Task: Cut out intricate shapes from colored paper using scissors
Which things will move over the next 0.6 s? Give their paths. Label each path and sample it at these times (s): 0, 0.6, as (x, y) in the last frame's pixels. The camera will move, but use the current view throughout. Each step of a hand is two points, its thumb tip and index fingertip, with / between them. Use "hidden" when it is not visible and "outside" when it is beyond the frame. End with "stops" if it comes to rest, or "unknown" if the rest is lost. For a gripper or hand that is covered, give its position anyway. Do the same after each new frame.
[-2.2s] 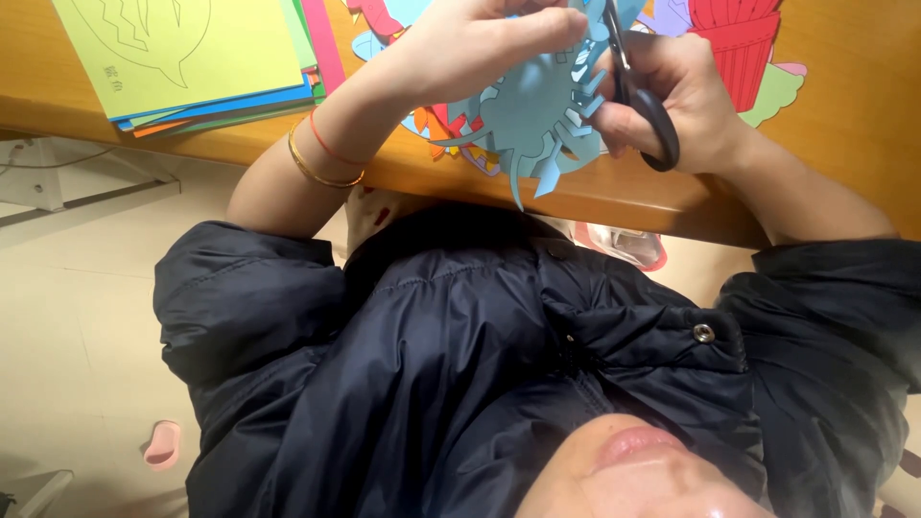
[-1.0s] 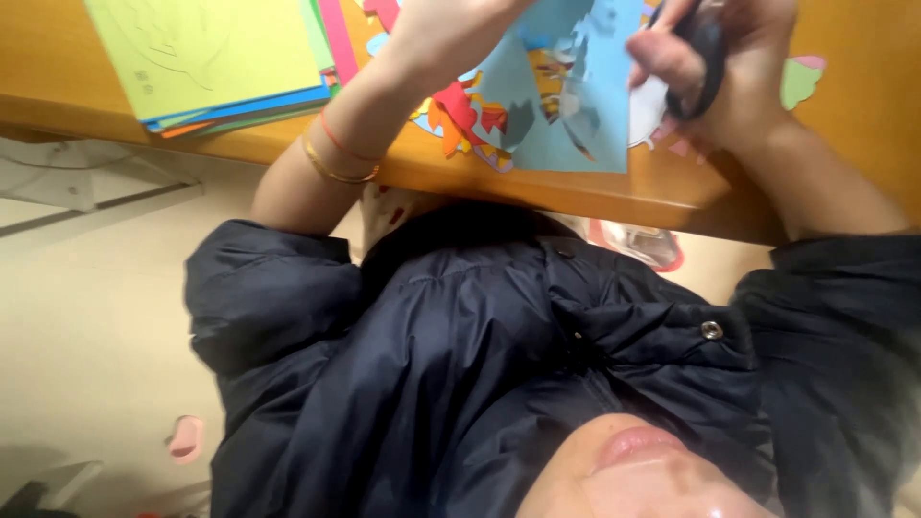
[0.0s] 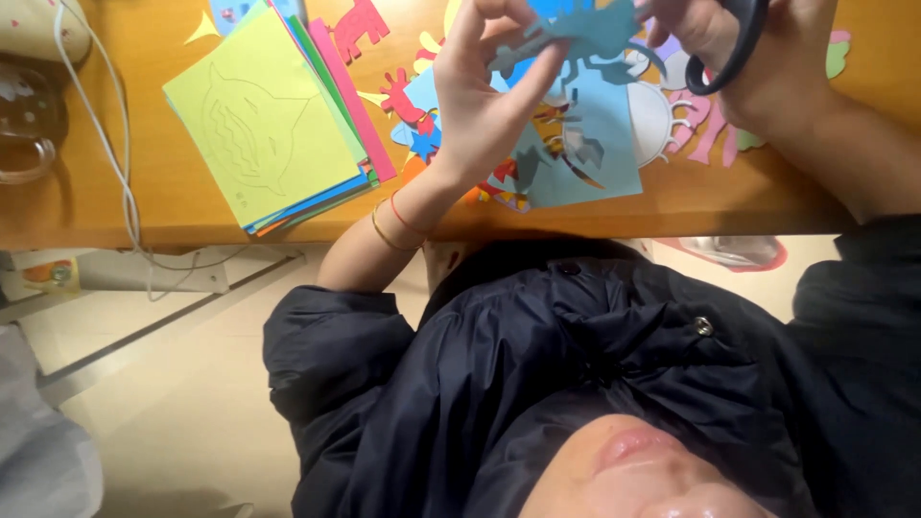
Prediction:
black-handled scissors: (731, 29) (677, 68)
left hand: (559, 42)/(529, 27) (563, 52)/(545, 73)
right hand: outside/(667, 26) (613, 80)/(656, 44)

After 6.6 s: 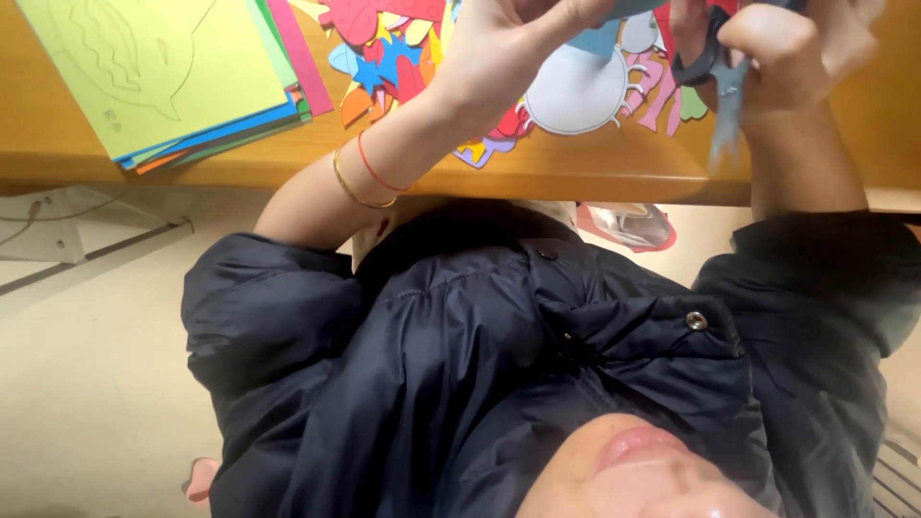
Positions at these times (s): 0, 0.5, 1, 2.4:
black-handled scissors: (728, 72) (821, 44) (807, 65) (713, 42)
light blue paper sheet: (612, 17) (658, 11) (597, 25) hidden
left hand: outside (629, 15)/(621, 17) outside/(613, 3) unknown
right hand: (709, 41)/(703, 53) outside/(855, 19) outside/(807, 18) (697, 70)/(645, 40)

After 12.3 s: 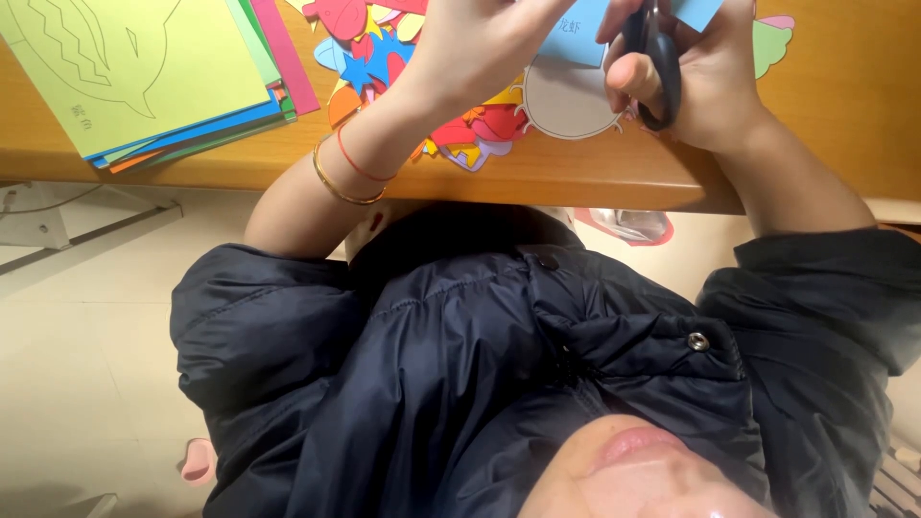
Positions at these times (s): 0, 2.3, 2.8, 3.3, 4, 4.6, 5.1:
black-handled scissors: (652, 50) (619, 32) (589, 48) (614, 76) stops
light blue paper sheet: hidden hidden hidden outside (647, 11) outside outside
right hand: (609, 69)/(626, 39) (640, 63)/(680, 21) (613, 85)/(593, 4) outside/(681, 27) (626, 45)/(648, 34) (663, 19)/(655, 30) (656, 14)/(656, 29)

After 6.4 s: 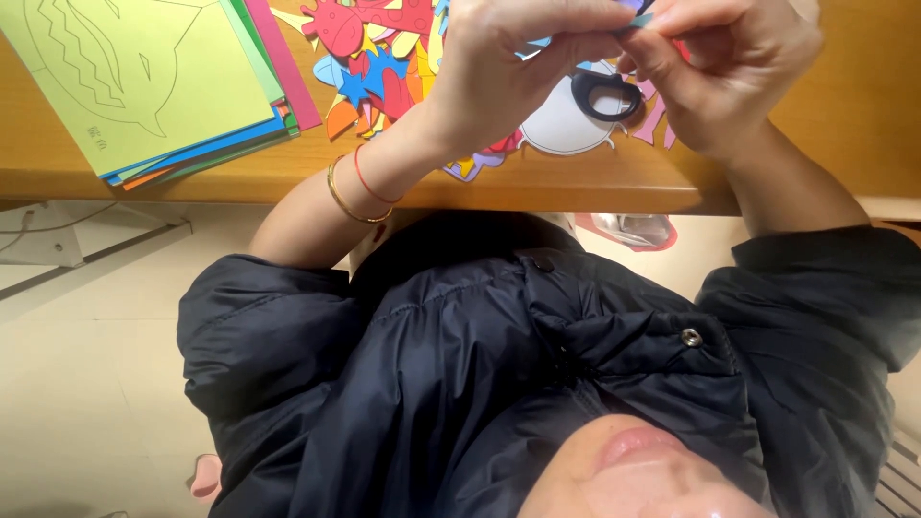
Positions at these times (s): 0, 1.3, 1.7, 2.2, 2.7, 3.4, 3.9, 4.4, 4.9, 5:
light blue paper sheet: (638, 17) (629, 3) (622, 5) (620, 23) (624, 23) (616, 26) (606, 49) (615, 36) (626, 32) (628, 30)
left hand: (619, 41)/(625, 13) (613, 18)/(615, 50) (606, 20)/(595, 57) (608, 27)/(608, 54) (612, 19)/(591, 55) (598, 17)/(588, 50) (599, 31)/(592, 47) (600, 29)/(586, 38) (608, 39)/(614, 25) (611, 40)/(617, 18)
right hand: (634, 33)/(648, 33) (624, 23)/(627, 23) (627, 24)/(628, 14) (633, 24)/(640, 15) (636, 27)/(639, 21) (629, 42)/(632, 30) (614, 49)/(617, 30) (614, 44)/(620, 38) (625, 37)/(636, 38) (624, 35)/(643, 35)

